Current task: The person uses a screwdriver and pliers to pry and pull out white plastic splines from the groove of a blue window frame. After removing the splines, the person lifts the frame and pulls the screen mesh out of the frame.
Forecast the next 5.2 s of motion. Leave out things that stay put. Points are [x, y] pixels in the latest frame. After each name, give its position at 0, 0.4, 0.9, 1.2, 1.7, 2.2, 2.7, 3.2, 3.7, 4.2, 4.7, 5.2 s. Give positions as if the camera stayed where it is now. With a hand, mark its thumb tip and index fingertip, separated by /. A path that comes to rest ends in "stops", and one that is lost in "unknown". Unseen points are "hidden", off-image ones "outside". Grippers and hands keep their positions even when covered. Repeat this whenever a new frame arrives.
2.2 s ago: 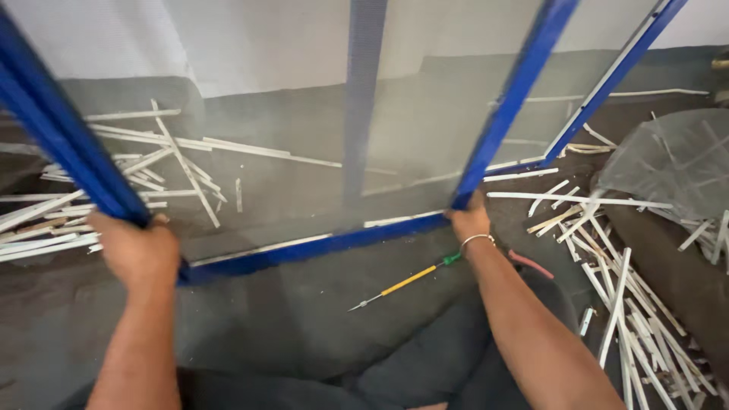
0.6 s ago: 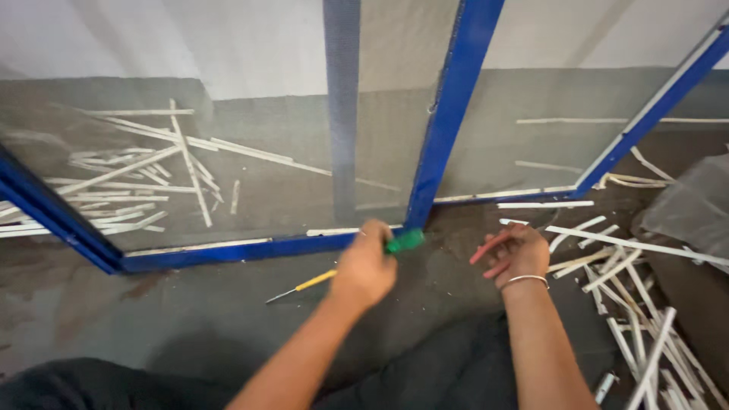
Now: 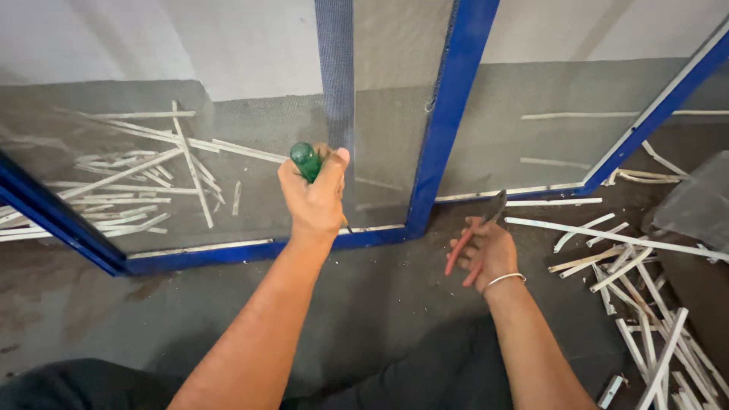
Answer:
green-handled screwdriver with yellow shaft: [325, 196] [335, 189] [321, 166] [351, 178] [341, 185] [333, 178] [334, 176] [335, 171] [329, 195] [331, 322] [282, 296] [266, 250]
red-handled pliers: [477, 237] [473, 237] [470, 241] [467, 242] [385, 129] [408, 34] [350, 79] [458, 273] [457, 305] stops
left hand: [342, 151]/[330, 183] [356, 138]/[346, 162] [310, 93]/[312, 119] [376, 130]/[369, 148] [355, 141]/[351, 141] [338, 132]/[336, 135] [341, 134]/[342, 137] [345, 120]/[337, 136] [326, 126]/[336, 165] [338, 386]/[346, 370] [260, 306]/[260, 308] [257, 257]/[242, 260]
right hand: [479, 226]/[468, 218] [474, 228]/[463, 221] [468, 228]/[461, 221] [461, 233]/[456, 230] [407, 155]/[402, 123] [363, 93]/[374, 47] [327, 122]/[337, 86] [457, 290]/[439, 263] [426, 172]/[413, 181] [426, 179]/[421, 177] [431, 178]/[423, 184] [430, 172]/[419, 180]

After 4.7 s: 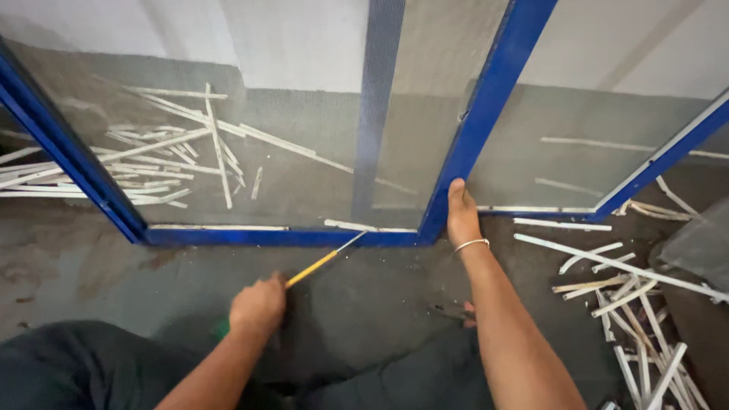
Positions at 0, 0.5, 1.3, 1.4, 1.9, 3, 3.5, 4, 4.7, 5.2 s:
green-handled screwdriver with yellow shaft: [296, 280] [291, 231] [312, 274] [312, 274] [312, 274] [312, 274] [312, 274] [312, 274] [299, 248] [319, 213]
short white plastic spline: [349, 225] [348, 218] [348, 221] [348, 221] [360, 218] [407, 214] [368, 266] [463, 271] [508, 281] [508, 281]
left hand: [277, 286]/[276, 288] [285, 237]/[269, 239] [306, 245]/[297, 237] [322, 228]/[310, 224] [345, 213]/[345, 220] [424, 223]/[428, 207] [388, 273]/[389, 259] [457, 281]/[455, 240] [253, 256]/[250, 238] [299, 145]/[288, 174]
right hand: [457, 182]/[446, 188] [457, 177]/[442, 184] [456, 180]/[442, 185] [457, 179]/[442, 184] [463, 177]/[449, 179] [463, 177]/[453, 183] [465, 176]/[452, 179] [461, 177]/[448, 182] [424, 242]/[447, 226] [456, 325]/[461, 311]

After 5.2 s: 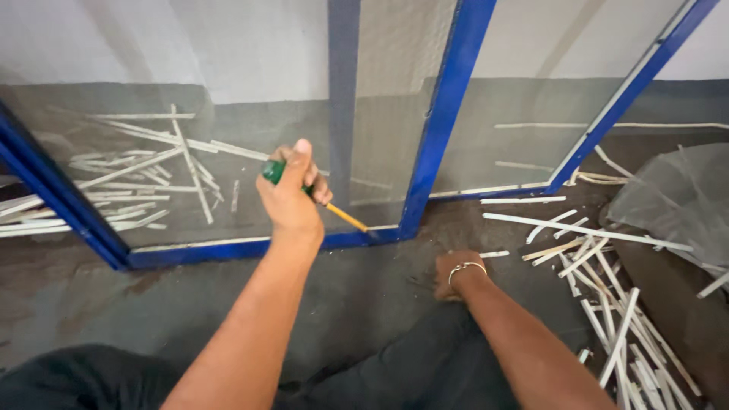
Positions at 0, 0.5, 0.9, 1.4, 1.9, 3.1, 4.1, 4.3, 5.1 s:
green-handled screwdriver with yellow shaft: [326, 205] [378, 180] [403, 177] [408, 175] [416, 175] [396, 169] [403, 174] [403, 173] [409, 178]
red-handled pliers: [447, 290] [408, 291] [409, 290] [410, 289] [413, 289] [563, 16] [459, 90] [441, 119] [455, 279]
left hand: [304, 146]/[296, 173] [379, 115]/[370, 145] [431, 117]/[409, 144] [439, 120]/[410, 151] [455, 126]/[432, 151] [424, 129]/[416, 147] [430, 139]/[423, 150] [431, 141]/[426, 147] [439, 146]/[428, 160]
right hand: [451, 296]/[453, 284] [408, 292]/[425, 262] [418, 303]/[419, 261] [422, 300]/[419, 267] [428, 299]/[419, 261] [526, 38]/[523, 40] [465, 113]/[475, 96] [463, 140]/[470, 125] [426, 192]/[421, 215]

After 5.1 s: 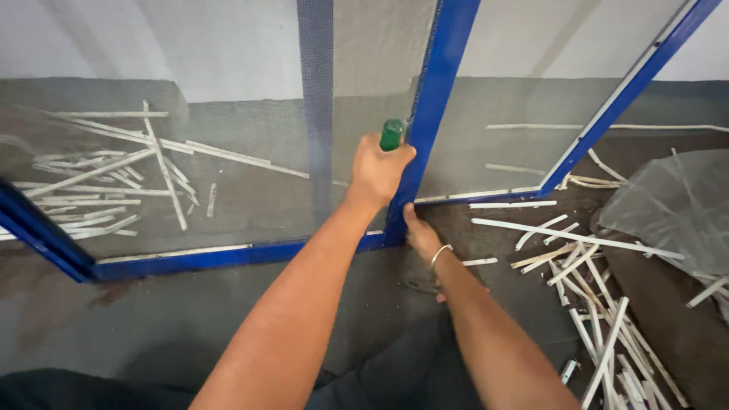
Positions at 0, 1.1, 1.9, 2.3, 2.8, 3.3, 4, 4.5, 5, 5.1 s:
green-handled screwdriver with yellow shaft: [379, 182] [377, 302] [293, 278] [298, 221] [333, 198] [327, 197] [400, 169] [407, 170] [397, 173] [398, 173]
red-handled pliers: [440, 289] [440, 289] [440, 289] [440, 289] [440, 289] [440, 289] [439, 285] [625, 91] [480, 98] [573, 38]
left hand: [410, 148]/[398, 163] [411, 372]/[409, 352] [251, 313]/[228, 305] [251, 205]/[242, 211] [306, 162]/[295, 176] [307, 157]/[288, 169] [455, 128]/[435, 146] [458, 129]/[445, 137] [443, 131]/[432, 140] [441, 135]/[431, 143]
right hand: [403, 196]/[400, 220] [408, 202]/[394, 213] [405, 202]/[390, 216] [404, 199]/[400, 213] [407, 199]/[400, 209] [408, 202]/[403, 213] [441, 292]/[447, 275] [559, 127]/[557, 121] [500, 122]/[500, 94] [500, 106]/[511, 84]

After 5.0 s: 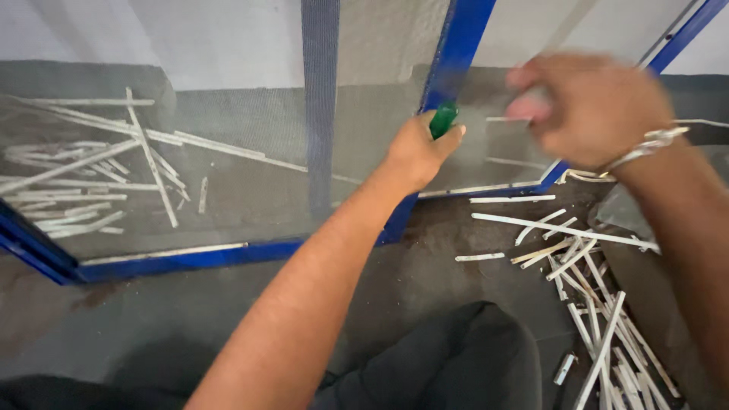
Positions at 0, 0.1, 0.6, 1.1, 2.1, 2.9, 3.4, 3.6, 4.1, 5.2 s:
green-handled screwdriver with yellow shaft: [411, 171] [413, 170] [412, 175] [421, 183] [466, 259] [469, 265] [474, 249] [471, 231] [450, 242] [449, 257]
red-handled pliers: [507, 93] [620, 30] [494, 145] [480, 273] stops
left hand: [462, 128]/[449, 136] [459, 132]/[447, 139] [451, 141]/[440, 146] [466, 154]/[451, 156] [515, 294]/[524, 266] [333, 234]/[322, 227] [325, 236]/[314, 228] [326, 235]/[315, 228] [328, 233]/[317, 230] [334, 238]/[318, 226]
right hand: [526, 119]/[526, 89] [529, 102]/[541, 79] [507, 185]/[510, 169] [461, 200]/[446, 196] [516, 286]/[515, 248] [497, 281]/[490, 268] [504, 259]/[498, 250] [502, 228]/[501, 234] [477, 252]/[476, 241] [417, 212]/[431, 184]

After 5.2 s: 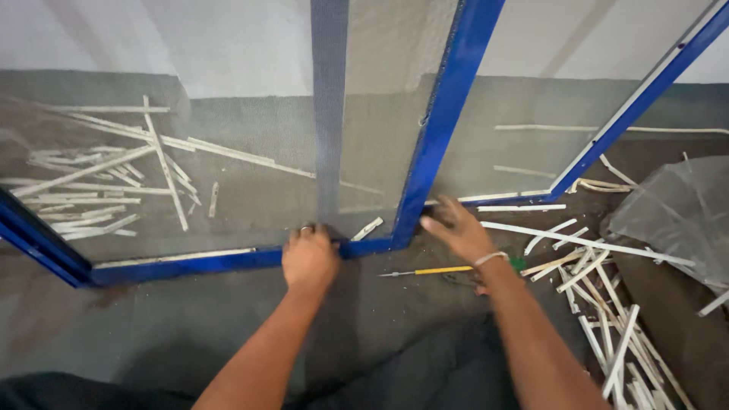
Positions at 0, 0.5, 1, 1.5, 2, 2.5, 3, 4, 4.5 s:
blue window frame with screen mesh: [237, 125] [237, 125] [237, 125] [237, 125] [237, 125] [237, 125] [237, 125] [350, 124] [320, 133]
shorter white plastic spline: [368, 229] [359, 232] [350, 235] [354, 232] [349, 235] [416, 252] [576, 193] hidden hidden
left hand: [338, 246]/[323, 233] [373, 221]/[370, 225] [342, 227]/[350, 246] [350, 220]/[337, 224] [334, 226]/[323, 244] [419, 256]/[408, 265] [470, 303]/[432, 221] [171, 237]/[121, 195] [180, 236]/[125, 203]
right hand: [423, 222]/[438, 193] [406, 189]/[425, 172] [406, 191]/[428, 179] [407, 191]/[431, 178] [408, 190]/[431, 179] [406, 191]/[428, 179] [407, 193]/[421, 183] [482, 180]/[495, 168] [474, 293]/[478, 258]

